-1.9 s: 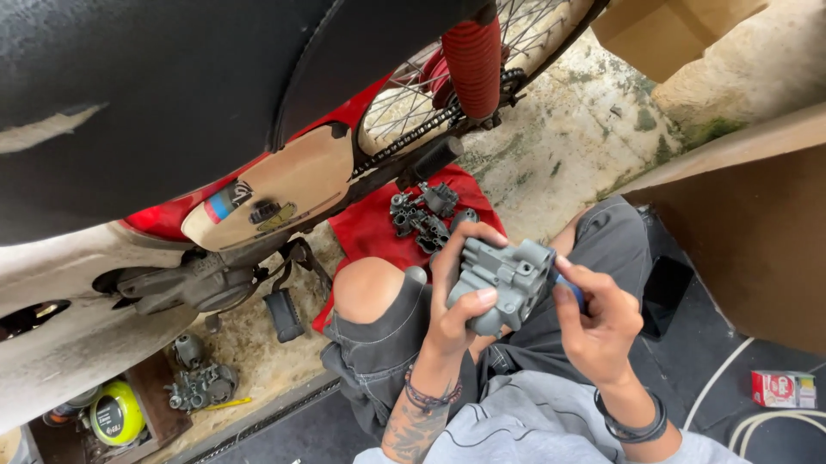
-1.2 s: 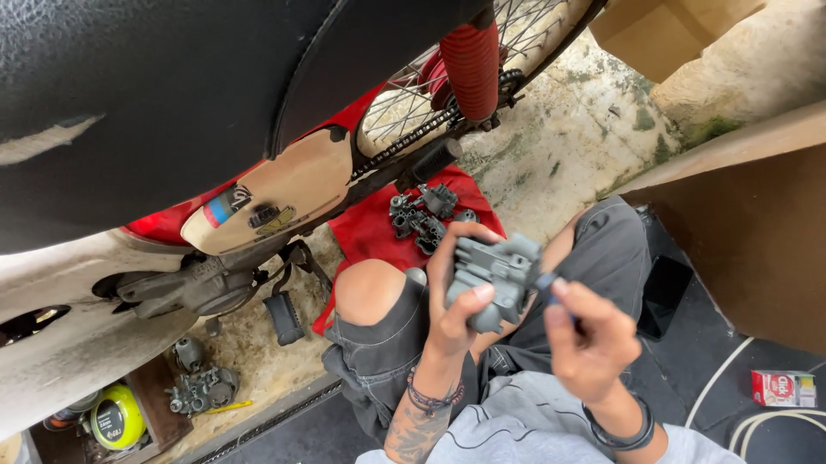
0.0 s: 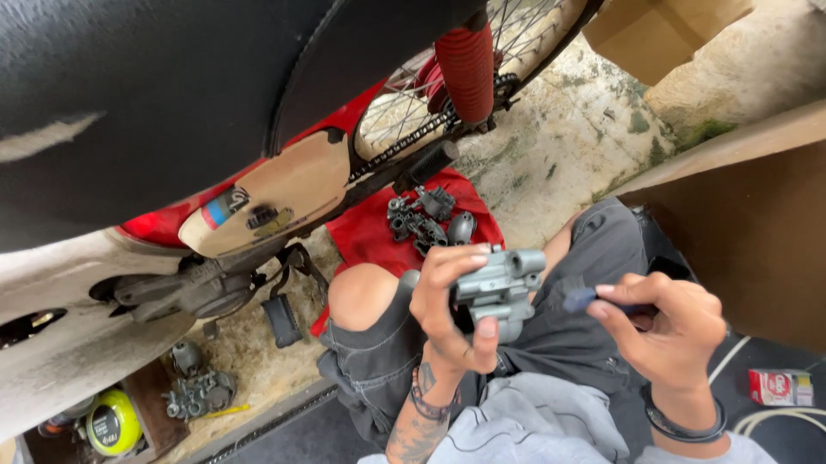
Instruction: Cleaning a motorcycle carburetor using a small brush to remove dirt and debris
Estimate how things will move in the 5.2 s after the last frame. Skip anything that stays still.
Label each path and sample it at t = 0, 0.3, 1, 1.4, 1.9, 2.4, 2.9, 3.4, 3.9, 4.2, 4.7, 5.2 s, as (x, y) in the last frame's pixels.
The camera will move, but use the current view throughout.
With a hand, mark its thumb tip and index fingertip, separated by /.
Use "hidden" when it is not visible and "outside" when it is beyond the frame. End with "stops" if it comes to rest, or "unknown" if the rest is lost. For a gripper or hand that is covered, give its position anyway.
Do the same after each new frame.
gray metal carburetor: (501, 290) (520, 291) (523, 294) (507, 291) (507, 299) (504, 301) (510, 302) (508, 300) (521, 327) (511, 336) (470, 318) (468, 321)
small blue brush: (612, 305) (597, 303) (632, 291) (644, 276) (627, 262) (627, 257) (640, 246) (635, 254) (561, 259) (563, 277) (558, 297) (553, 304)
left hand: (498, 313)/(484, 257) (521, 322)/(507, 263) (521, 316)/(510, 268) (503, 314)/(492, 268) (505, 321)/(494, 275) (500, 323)/(498, 273) (502, 328)/(501, 277) (500, 328)/(501, 277) (491, 343)/(505, 292) (478, 342)/(504, 296) (433, 305)/(486, 270) (439, 296)/(506, 264)
right hand: (584, 302)/(602, 291) (573, 312)/(592, 306) (593, 312)/(613, 288) (592, 310)/(620, 282) (542, 320)/(591, 275) (542, 320)/(592, 273) (550, 320)/(603, 272) (549, 341)/(591, 289) (570, 274)/(561, 265) (579, 301)/(566, 281) (554, 338)/(544, 292) (545, 375)/(541, 306)

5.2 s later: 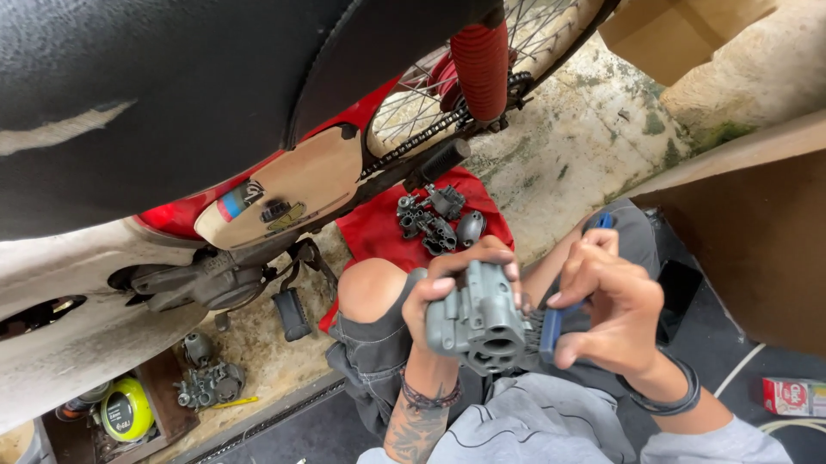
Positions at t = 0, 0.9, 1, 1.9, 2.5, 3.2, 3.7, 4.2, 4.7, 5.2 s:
gray metal carburetor: (478, 318) (507, 325) (488, 317) (502, 283) (480, 284) (475, 284) (469, 289) (461, 299) (486, 297) (488, 285)
small blue brush: (563, 303) (580, 299) (565, 301) (560, 323) (654, 336) (516, 321) (519, 326) (518, 330) (515, 332) (550, 292)
left hand: (448, 293)/(517, 262) (480, 299)/(542, 278) (465, 289)/(525, 271) (469, 268)/(497, 244) (441, 264)/(465, 241) (445, 272)/(462, 244) (438, 280)/(457, 251) (423, 286)/(445, 253) (455, 293)/(472, 253) (453, 278)/(474, 241)
right hand: (554, 374)/(551, 305) (588, 371)/(568, 295) (574, 372)/(560, 304) (554, 360)/(550, 309) (652, 335)/(664, 317) (511, 311)/(516, 296) (512, 318)/(513, 304) (516, 328)/(516, 312) (515, 334)/(526, 322) (535, 301)/(549, 290)

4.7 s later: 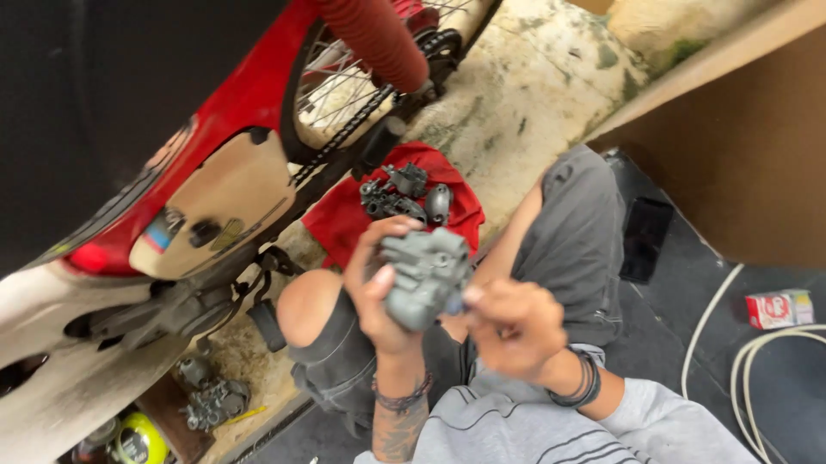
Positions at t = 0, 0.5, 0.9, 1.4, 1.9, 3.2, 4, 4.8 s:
gray metal carburetor: (425, 276) (423, 263) (412, 264) (407, 258) (410, 259) (437, 279) (445, 285) (431, 267)
small blue brush: (465, 304) (500, 255) (485, 273) (479, 293) (489, 275) (525, 267) (531, 270) (532, 259)
left hand: (389, 278)/(404, 232) (385, 263)/(403, 219) (376, 265)/(392, 222) (373, 265)/(384, 219) (374, 259)/(393, 220) (419, 286)/(426, 238) (425, 292)/(432, 244) (413, 278)/(415, 232)
right hand: (468, 305)/(471, 293) (488, 266)/(497, 253) (475, 278)/(477, 262) (472, 294)/(475, 281) (484, 280)/(488, 264) (529, 285)/(513, 260) (541, 278)/(538, 259) (541, 260)/(526, 281)

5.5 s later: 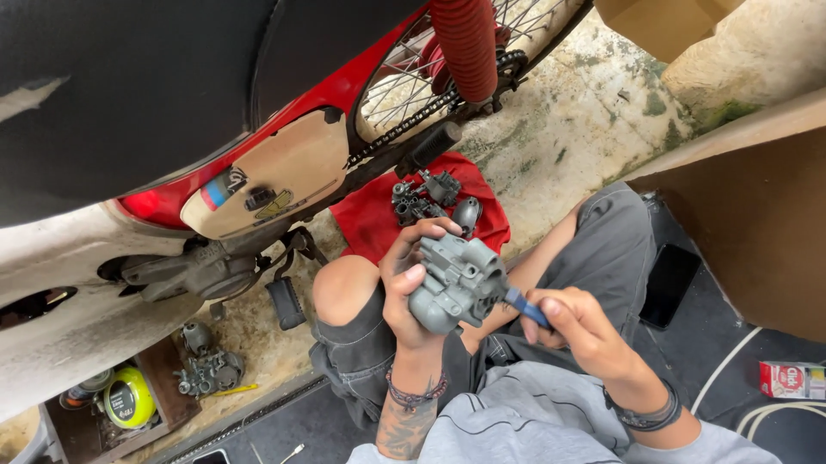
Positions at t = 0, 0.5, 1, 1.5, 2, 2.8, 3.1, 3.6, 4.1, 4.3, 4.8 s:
gray metal carburetor: (458, 282) (456, 275) (454, 272) (452, 273) (452, 272) (457, 266) (452, 263) (449, 264) (448, 266) (444, 262) (442, 255)
small blue brush: (533, 312) (528, 309) (519, 315) (517, 315) (516, 316) (527, 308) (519, 309) (515, 307) (563, 276) (516, 312) (521, 314)
left hand: (417, 274)/(440, 234) (420, 276)/(439, 230) (421, 273)/(437, 230) (420, 272)/(436, 228) (420, 272)/(436, 229) (424, 265)/(442, 222) (419, 262)/(435, 220) (409, 260)/(430, 217) (401, 248)/(427, 214) (399, 246)/(424, 211) (392, 242)/(415, 206)
right hand: (542, 305)/(530, 341) (538, 300)/(523, 333) (534, 303)/(521, 336) (533, 301)/(521, 334) (532, 301)/(520, 336) (539, 293)/(527, 326) (534, 298)/(521, 329) (527, 315)/(507, 332) (571, 280)/(556, 309) (530, 316)/(523, 347) (525, 317)/(521, 345)

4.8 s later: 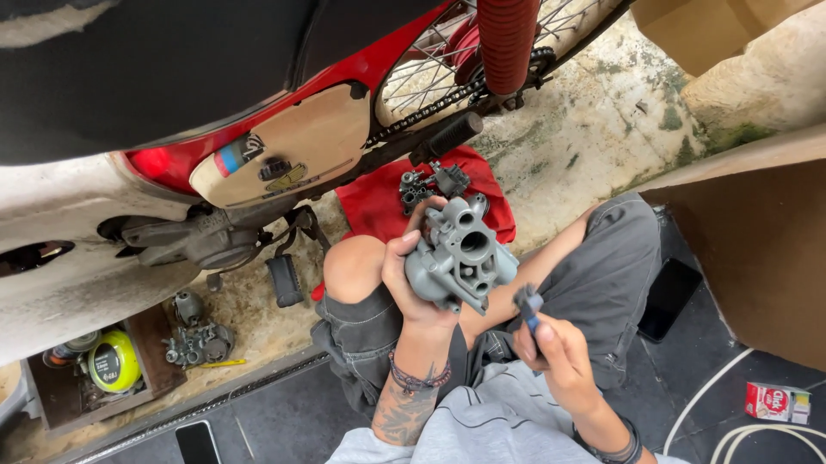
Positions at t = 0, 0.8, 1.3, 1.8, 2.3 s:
gray metal carburetor: (461, 255) (465, 254) (464, 263) (455, 266) (431, 234)
small blue brush: (532, 324) (516, 317) (531, 327) (578, 288) (645, 339)
left hand: (412, 237)/(439, 202) (418, 235)/(445, 203) (420, 243)/(446, 216) (408, 243)/(435, 215) (391, 228)/(419, 206)
right hand: (537, 326)/(528, 355) (525, 318)/(531, 353) (532, 309)/(552, 352) (562, 285)/(566, 300) (642, 337)/(642, 344)

